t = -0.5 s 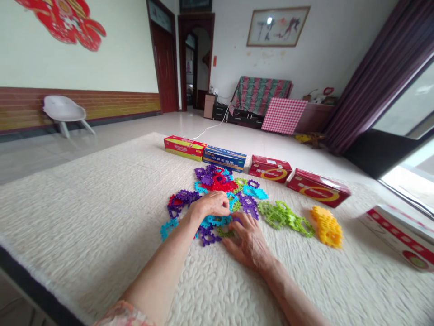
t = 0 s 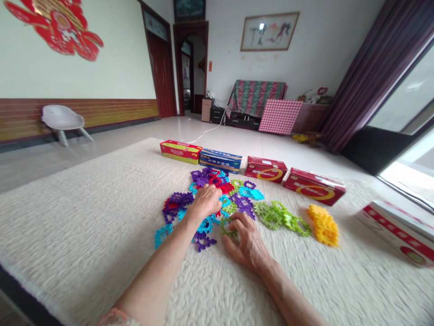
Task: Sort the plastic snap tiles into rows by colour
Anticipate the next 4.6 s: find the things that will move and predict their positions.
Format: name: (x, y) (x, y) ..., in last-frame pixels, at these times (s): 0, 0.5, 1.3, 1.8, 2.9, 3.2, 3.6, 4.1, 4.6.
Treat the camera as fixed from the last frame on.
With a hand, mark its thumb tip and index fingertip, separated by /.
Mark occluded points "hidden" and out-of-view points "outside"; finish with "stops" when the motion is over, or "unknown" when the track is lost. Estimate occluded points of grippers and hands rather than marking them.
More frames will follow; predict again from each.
green snap tile: (228, 228) (236, 221) (249, 209) (262, 209) hidden hidden hidden hidden hidden
green snap tile: (237, 185) (237, 185) (237, 185) (237, 185) (234, 185) (233, 188) (234, 183) (275, 189) hidden
right hand: (228, 236)/(229, 232) (241, 221)/(244, 216) (248, 216)/(254, 206) (260, 214)/(260, 204) (237, 190)/(235, 185) (236, 188)/(234, 185) (237, 182)/(233, 177) (279, 188)/(275, 186) (276, 209)/(279, 202)

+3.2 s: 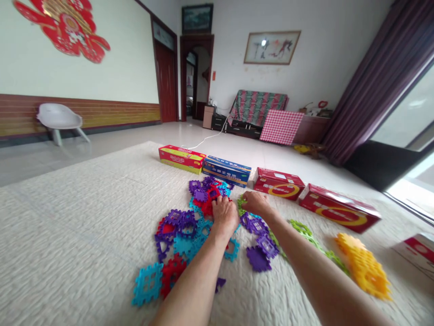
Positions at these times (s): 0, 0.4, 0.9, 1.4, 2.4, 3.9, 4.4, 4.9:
green snap tile: (241, 205) (242, 198) (295, 210) hidden hidden hidden hidden hidden
solid purple square tile: (258, 259) (258, 259) (258, 259) (258, 259) (258, 259) (258, 259) (242, 253) (239, 251)
left hand: (232, 209)/(233, 210) (231, 207)/(233, 207) (233, 209)/(234, 208) (243, 210)/(246, 208) (250, 213)/(250, 211) unknown
right hand: (245, 205)/(243, 201) (247, 198)/(242, 191) (300, 209)/(294, 206) (299, 239)/(302, 228) (299, 241)/(301, 229) (298, 239)/(298, 228) (299, 240)/(297, 227) (307, 238)/(305, 228)

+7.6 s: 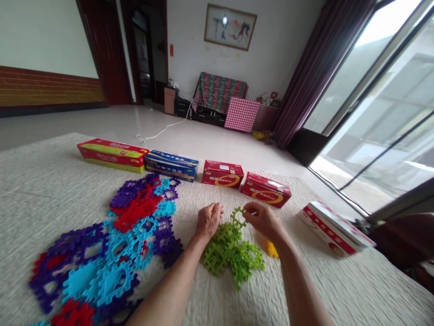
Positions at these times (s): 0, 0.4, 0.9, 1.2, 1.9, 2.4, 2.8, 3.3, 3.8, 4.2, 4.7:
green open square tile: hidden hidden (232, 230) (231, 229) (233, 222) (239, 212) (238, 212) (238, 213) (238, 213) hidden hidden
green open square tile: hidden hidden hidden hidden hidden (218, 231) (218, 231) (218, 231) (217, 230) (239, 210) (237, 212)
left hand: (219, 203)/(224, 209) (219, 203)/(224, 210) (218, 202)/(223, 208) (218, 202)/(223, 208) (212, 199)/(218, 203) (212, 199)/(218, 204) (213, 199)/(218, 204) (209, 197)/(215, 202) (203, 194)/(210, 199) (205, 197)/(211, 201) (206, 197)/(213, 201)
right hand: (245, 214)/(244, 212) (247, 223)/(241, 216) (240, 226)/(235, 219) (239, 228)/(234, 227) (233, 230)/(229, 226) (248, 219)/(240, 211) (249, 223)/(238, 212) (246, 221)/(236, 211) (218, 238)/(217, 227) (244, 216)/(238, 205) (242, 221)/(235, 204)

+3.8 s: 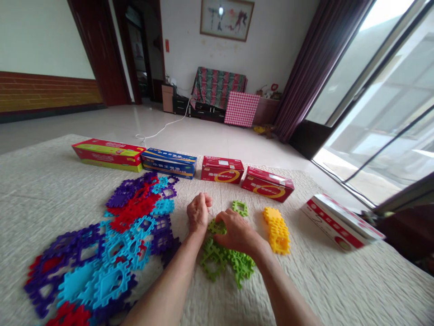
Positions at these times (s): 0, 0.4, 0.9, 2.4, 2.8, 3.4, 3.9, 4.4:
green open square tile: (218, 227) (240, 206) (238, 208) hidden hidden hidden hidden hidden
green open square tile: (231, 230) (231, 230) (231, 230) (241, 205) stops
green frame snap tile: hidden (254, 251) (254, 251) (254, 251) (254, 251) (250, 250) (234, 230) (233, 233)
right hand: (219, 236)/(217, 224) (245, 212)/(238, 201) (244, 217)/(236, 200) (244, 210)/(237, 197) (245, 215)/(237, 203) (254, 258)/(244, 237) (236, 236)/(234, 225) (240, 239)/(232, 228)

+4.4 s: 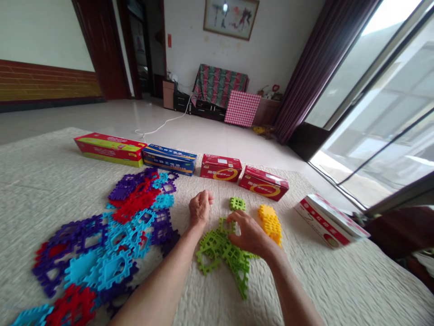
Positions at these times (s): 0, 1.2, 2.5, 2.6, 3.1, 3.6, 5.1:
green frame snap tile: (229, 227) (251, 247) (251, 247) (251, 247) (236, 221) (237, 209) (238, 204)
green open square tile: (207, 259) (208, 258) (238, 205) (239, 202) (236, 202) (236, 202) hidden
green lattice square tile: hidden hidden (233, 253) (233, 253) (233, 253) (233, 253) (225, 243)
right hand: (235, 233)/(229, 223) (219, 265)/(204, 256) (240, 217)/(234, 200) (243, 209)/(239, 194) (238, 228)/(231, 214) (242, 219)/(236, 200) (232, 237)/(233, 238)

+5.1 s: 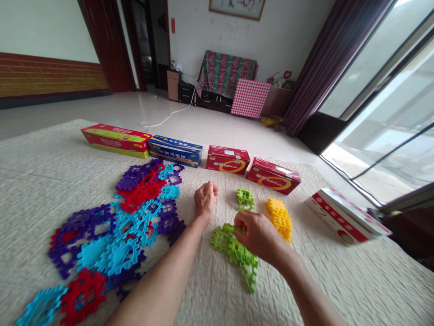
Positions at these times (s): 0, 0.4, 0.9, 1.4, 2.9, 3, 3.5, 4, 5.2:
green lattice square tile: (232, 235) (227, 230) (224, 231) (239, 206) (245, 209) stops
solid green square tile: hidden hidden hidden (246, 249) (246, 249) (246, 249) (246, 249) (246, 249) (238, 236)
right hand: (240, 230)/(240, 231) (238, 232)/(233, 225) (230, 241)/(225, 231) (240, 217)/(237, 203) (254, 218)/(249, 209) (253, 215)/(247, 208) (254, 213)/(246, 203) (255, 220)/(250, 215) (253, 248)/(238, 235)

